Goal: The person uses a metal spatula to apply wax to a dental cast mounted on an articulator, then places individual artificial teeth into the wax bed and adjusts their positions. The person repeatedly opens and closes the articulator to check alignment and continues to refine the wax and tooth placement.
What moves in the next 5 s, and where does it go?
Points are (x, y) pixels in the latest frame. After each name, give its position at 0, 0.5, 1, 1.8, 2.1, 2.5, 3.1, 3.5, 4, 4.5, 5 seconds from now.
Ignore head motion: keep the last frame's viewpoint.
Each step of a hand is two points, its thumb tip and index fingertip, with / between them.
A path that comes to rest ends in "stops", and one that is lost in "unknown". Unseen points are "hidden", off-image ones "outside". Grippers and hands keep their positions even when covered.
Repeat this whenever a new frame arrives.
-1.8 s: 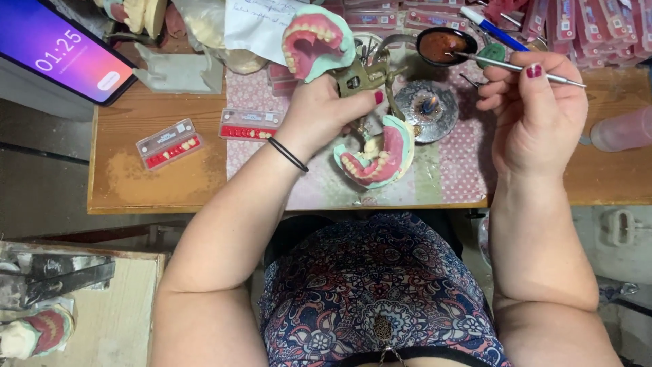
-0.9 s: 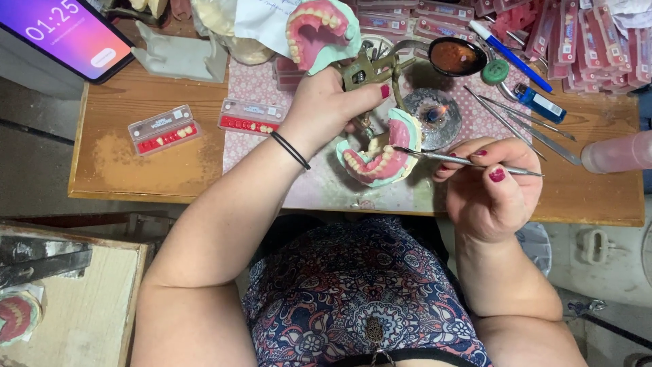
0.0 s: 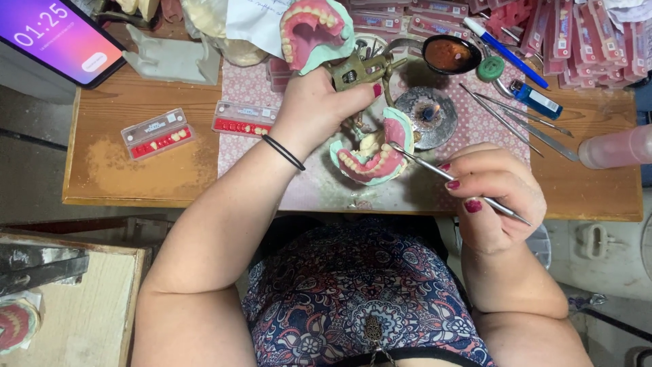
metal wax spatula: (461, 185) (456, 184) (522, 87) (459, 159) (456, 159) (455, 161) (463, 158) (520, 90) (515, 95) (460, 158) (463, 160)
left hand: (370, 92)/(368, 89) (368, 89)/(362, 93) (368, 90)/(348, 108) (374, 84)/(345, 107) (373, 85)/(349, 106) (370, 88)/(353, 105) (373, 84)/(352, 108) (376, 78)/(349, 113) (376, 82)/(366, 109) (378, 82)/(361, 111) (375, 81)/(360, 111)
right hand: (470, 198)/(453, 189) (469, 200)/(452, 193) (538, 81)/(518, 76) (479, 168)/(463, 158) (477, 165)/(461, 159) (477, 172)/(461, 159) (489, 163)/(471, 156) (543, 91)/(525, 83) (541, 98)/(524, 90) (489, 162)/(467, 156) (491, 164)/(471, 157)

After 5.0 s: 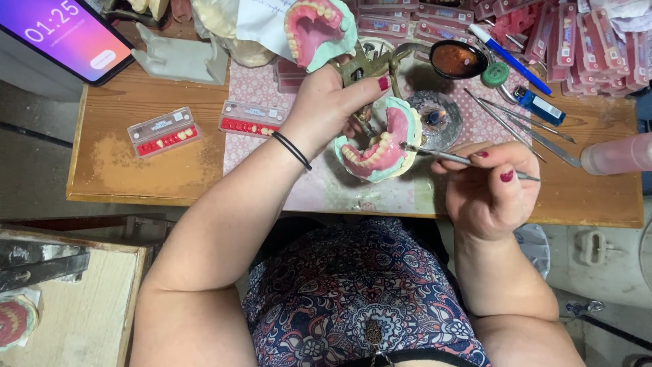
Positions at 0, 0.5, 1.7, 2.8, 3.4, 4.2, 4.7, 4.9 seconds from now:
metal wax spatula: (470, 162) (501, 129) (470, 158) (454, 173) (468, 157) (469, 156) (463, 164) (458, 164)
left hand: (384, 83)/(368, 112) (386, 83)/(370, 110) (387, 83)/(374, 110) (385, 85)/(357, 111) (389, 84)/(368, 114) (386, 83)/(362, 113) (385, 83)/(356, 112) (384, 83)/(361, 101)
right hand: (498, 167)/(477, 160) (515, 117)/(498, 123) (499, 163)/(477, 158) (473, 185)/(456, 175) (492, 157)/(472, 154) (496, 153)/(473, 153) (481, 168)/(462, 162) (478, 170)/(458, 163)

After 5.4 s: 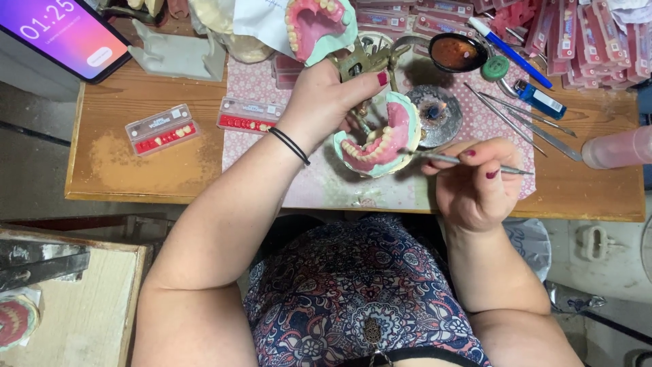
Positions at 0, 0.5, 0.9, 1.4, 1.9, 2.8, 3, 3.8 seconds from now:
articulator with dental casts: (365, 77) (365, 90) (356, 97) (359, 103) (360, 98) (363, 101) stops
metal wax spatula: (467, 162) (522, 128) (520, 120) (491, 138) stops
pink plastic torch bottle: (620, 148) (620, 148) (620, 148) (620, 148) (620, 148) (426, 182) (426, 180) (627, 147)
left hand: (381, 79)/(356, 105) (379, 96)/(352, 105) (371, 98)/(359, 78) (368, 107)/(349, 94) (375, 111)/(355, 89) (368, 68)/(339, 79) (371, 69)/(337, 82) (375, 76)/(360, 84)
right hand: (483, 167)/(466, 161) (528, 127)/(515, 118) (535, 126)/(521, 115) (499, 145)/(496, 137) (648, 149)/outside (397, 206)/(429, 163) (397, 201)/(429, 161) (600, 153)/outside

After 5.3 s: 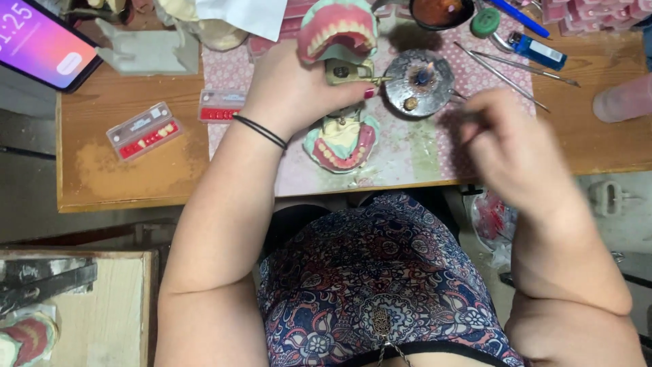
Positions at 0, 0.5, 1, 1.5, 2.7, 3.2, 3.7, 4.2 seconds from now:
articulator with dental casts: (344, 82) (348, 81) (347, 83) (348, 84) (342, 83) (308, 69) (295, 68) (312, 59)
flat metal wax knife: (467, 118) (385, 138) (382, 140) (382, 144) hidden outside outside (650, 233)
left hand: (370, 86)/(343, 68) (371, 86)/(340, 65) (371, 85)/(340, 64) (372, 86)/(344, 62) (369, 87)/(349, 52) (332, 71)/(296, 53) (307, 71)/(306, 68) (328, 63)/(304, 8)
right hand: (482, 133)/(466, 115) (379, 152)/(416, 148) (373, 151)/(416, 151) (372, 149)/(414, 150) (470, 134)/(507, 166) outside outside (633, 242)/(647, 217)

